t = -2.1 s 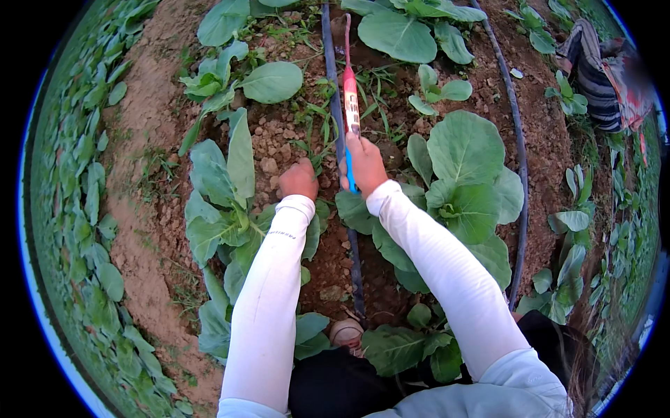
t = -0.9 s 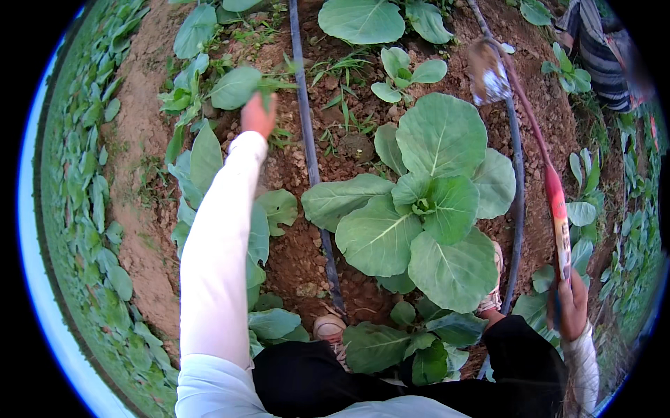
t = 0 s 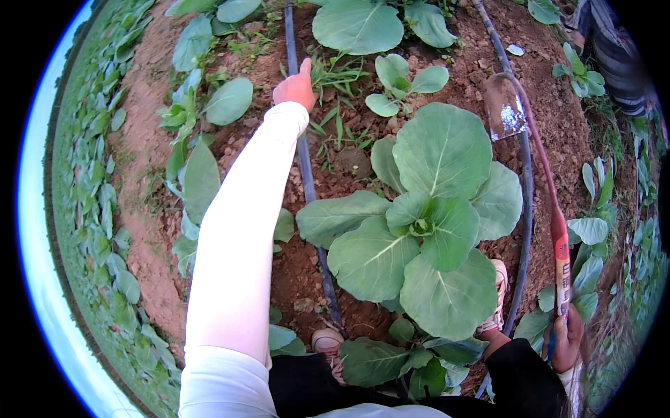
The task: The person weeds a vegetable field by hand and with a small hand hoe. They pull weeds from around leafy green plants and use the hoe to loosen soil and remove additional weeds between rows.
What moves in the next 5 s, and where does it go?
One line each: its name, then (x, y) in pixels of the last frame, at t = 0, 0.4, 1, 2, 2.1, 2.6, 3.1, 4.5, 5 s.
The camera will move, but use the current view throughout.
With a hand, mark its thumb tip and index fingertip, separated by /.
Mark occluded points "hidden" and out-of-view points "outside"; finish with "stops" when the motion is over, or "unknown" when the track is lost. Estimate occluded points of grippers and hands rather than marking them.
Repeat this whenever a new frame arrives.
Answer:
small hand hoe with red and blue handle: (559, 228) (567, 228) (559, 233) (544, 235) (541, 234) (543, 237) (538, 243) (527, 245) (531, 247)
bunch of green weeds: (322, 75) (350, 80) (383, 98) (345, 70) (326, 62) (335, 91) (322, 96) (333, 82) (371, 101)
left hand: (306, 89)/(301, 74) (328, 82)/(331, 69) (375, 114)/(367, 85) (353, 82)/(340, 69) (327, 76)/(309, 55) (323, 100)/(318, 92) (330, 119)/(323, 114) (315, 89)/(310, 83) (364, 113)/(359, 99)
right hand: (562, 318)/(553, 310) (568, 313)/(561, 305) (562, 315)/(553, 317) (555, 313)/(549, 320) (554, 312)/(549, 320) (556, 314)/(550, 319) (550, 323)/(545, 330) stops

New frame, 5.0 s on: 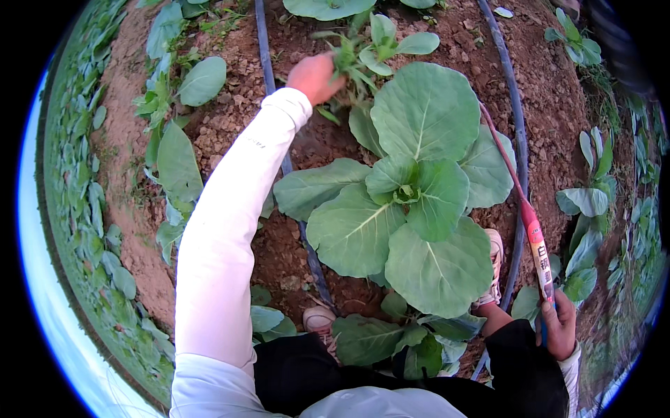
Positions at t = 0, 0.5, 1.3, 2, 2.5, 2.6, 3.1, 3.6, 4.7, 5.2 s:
small hand hoe with red and blue handle: (529, 217) (527, 219) (557, 214) (550, 192) (550, 198) (541, 197) (577, 202) hidden (435, 162) (471, 193)
bunch of green weeds: (350, 65) (301, 59) (133, 268) (204, 377) (216, 358) (219, 354) hidden hidden hidden hidden
left hand: (342, 77)/(336, 64) (325, 86)/(321, 84) (111, 278)/(124, 256) (197, 373)/(198, 370) (208, 367)/(209, 366) (202, 365)/(202, 363) (200, 334)/(183, 318) unknown
right hand: (547, 302)/(544, 309) (545, 305)/(543, 313) (558, 275)/(549, 280) (567, 255)/(559, 260) (565, 255)/(559, 254) (563, 252)/(557, 250) (564, 276)/(562, 272) outside/(583, 407) unknown

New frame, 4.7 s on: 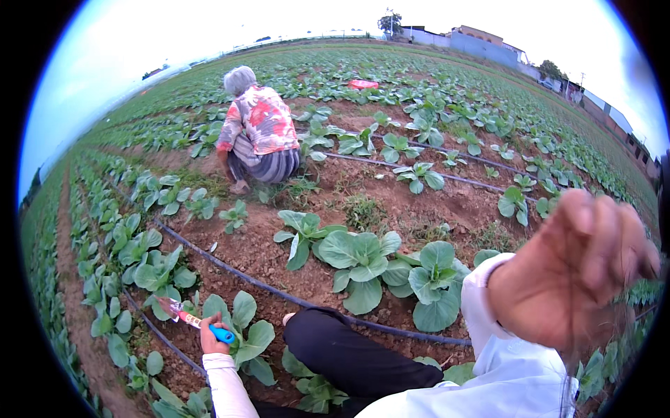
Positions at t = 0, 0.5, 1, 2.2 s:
small hand hoe with red and blue handle: (184, 316) (193, 314) (182, 333) (183, 324)

